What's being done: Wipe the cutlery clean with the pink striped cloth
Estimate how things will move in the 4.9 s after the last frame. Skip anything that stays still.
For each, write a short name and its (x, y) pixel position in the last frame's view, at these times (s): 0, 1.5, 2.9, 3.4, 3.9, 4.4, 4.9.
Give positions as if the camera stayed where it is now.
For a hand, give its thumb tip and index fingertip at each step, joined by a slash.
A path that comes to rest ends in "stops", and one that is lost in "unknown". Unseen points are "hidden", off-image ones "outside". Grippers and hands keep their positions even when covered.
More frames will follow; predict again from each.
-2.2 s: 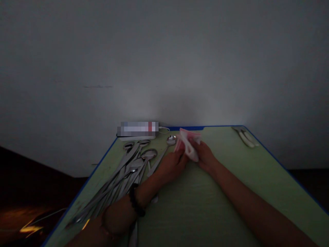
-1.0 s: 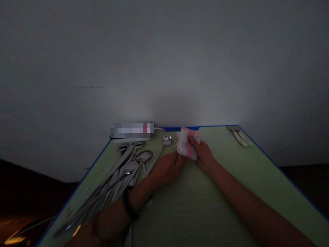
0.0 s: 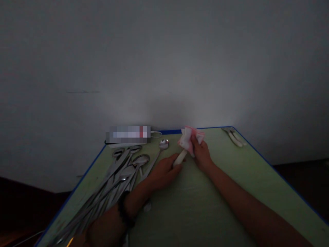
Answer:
pink striped cloth: hidden (185, 143) (193, 137) (187, 141) (192, 138) (186, 142) (191, 139)
left hand: (183, 166)/(184, 163) (186, 164)/(184, 170) (187, 167)/(180, 178) (186, 159)/(184, 166) (185, 157)/(182, 167) (186, 158)/(185, 167) (185, 156)/(181, 166)

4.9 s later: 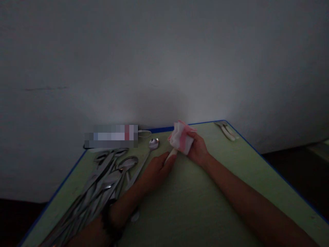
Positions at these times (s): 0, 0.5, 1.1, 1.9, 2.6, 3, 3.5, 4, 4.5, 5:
pink striped cloth: (182, 137) (179, 137) (175, 137) (180, 134) (179, 135) (173, 141) (178, 137) (179, 138) (181, 135) (178, 136)
white-handled fork: (173, 152) (175, 144) (173, 154) (176, 151) (177, 153) (175, 144) (177, 157) (165, 144) (175, 151) (173, 151)
left hand: (176, 156)/(172, 167) (173, 155)/(172, 165) (177, 157)/(177, 165) (177, 158)/(176, 167) (176, 162)/(175, 172) (176, 159)/(172, 171) (179, 169)/(172, 179) (160, 148)/(164, 145) (172, 159)/(176, 155) (173, 157)/(172, 148)

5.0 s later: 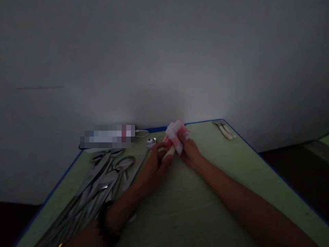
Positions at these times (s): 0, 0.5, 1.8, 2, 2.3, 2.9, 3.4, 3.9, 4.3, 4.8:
pink striped cloth: (176, 135) (174, 135) (188, 167) (194, 164) (196, 166) (188, 161) (181, 173) (201, 157) (188, 168) (184, 174)
white-handled fork: (171, 151) (169, 150) (172, 156) (177, 157) (177, 156) (171, 155) (174, 154) (177, 153) (167, 157) (167, 156)
left hand: (171, 157)/(170, 147) (170, 157)/(167, 153) (167, 154)/(166, 165) (170, 158)/(168, 167) (169, 157)/(167, 167) (167, 155)/(165, 167) (164, 155)/(162, 166) (161, 152)/(160, 163) (163, 153)/(161, 164) (154, 155)/(154, 154)
right hand: (180, 132)/(175, 135) (179, 134)/(173, 136) (182, 165)/(187, 163) (191, 161)/(193, 157) (191, 161)/(195, 158) (183, 153)/(187, 153) (170, 161)/(178, 163) (195, 143)/(197, 150) (173, 163)/(179, 161) (170, 164)/(176, 168)

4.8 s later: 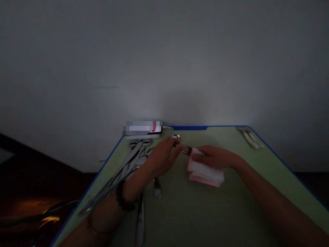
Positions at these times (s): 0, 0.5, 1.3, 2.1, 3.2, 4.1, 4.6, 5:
pink striped cloth: (205, 170) (200, 165) (198, 155) (198, 155) (199, 153) (210, 167) (224, 172) (212, 165)
white-handled fork: (190, 151) (190, 145) (197, 137) (199, 135) (200, 133) (194, 145) (200, 149) (196, 145)
pile of steel spoons: (129, 172) (132, 189) (146, 182) (147, 184) (149, 182) (153, 182) stops
left hand: (181, 148)/(179, 148) (153, 176)/(150, 152) (167, 167)/(161, 149) (164, 163)/(159, 162) (164, 157)/(159, 162) (184, 148)/(183, 147) (201, 153)/(193, 161) (199, 143)/(192, 152)
right hand: (193, 158)/(197, 164) (192, 153)/(194, 160) (198, 141)/(200, 149) (199, 140)/(200, 148) (201, 139)/(200, 146) (198, 155)/(201, 158) (210, 157)/(215, 159) (204, 153)/(204, 157)

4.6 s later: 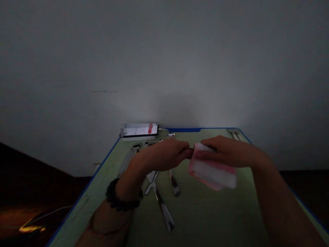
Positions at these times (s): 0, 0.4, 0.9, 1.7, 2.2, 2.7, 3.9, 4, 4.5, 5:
pink striped cloth: (211, 169) (201, 163) (205, 156) (194, 147) (196, 158) (202, 163) (198, 161) (201, 159) (199, 165) (205, 160)
white-handled fork: (191, 150) (188, 146) (183, 142) hidden hidden (183, 142) (179, 141) (179, 139) (182, 145) (184, 141)
left hand: (192, 153)/(185, 161) (190, 144)/(184, 152) (185, 139)/(177, 149) (181, 136)/(175, 148) (187, 142)/(180, 151) (173, 138)/(169, 147) (169, 136)/(164, 145) (166, 134)/(160, 144) (184, 145)/(179, 155) (172, 134)/(168, 144)
right hand: (199, 157)/(205, 159) (194, 153)/(195, 156) (202, 147)/(195, 143) (202, 150)/(194, 140) (188, 150)/(191, 152) (193, 151)/(194, 153) (191, 150)/(191, 153) (193, 148)/(193, 151) (189, 152)/(193, 158) (196, 149)/(195, 152)

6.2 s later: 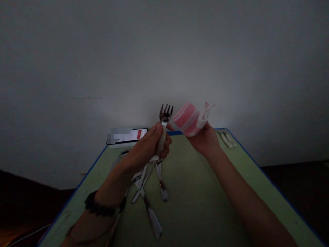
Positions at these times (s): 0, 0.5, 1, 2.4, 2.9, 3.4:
pink striped cloth: (191, 119) (186, 122) (179, 126) (182, 153) (182, 137) (206, 122)
white-handled fork: (163, 128) (184, 134) (172, 150) (152, 156) (167, 141) (166, 136)
left hand: (163, 126)/(172, 129) (181, 144)/(178, 160) (177, 144)/(173, 160) (167, 158)/(160, 167) (168, 150)/(159, 154) (159, 146)/(154, 152)

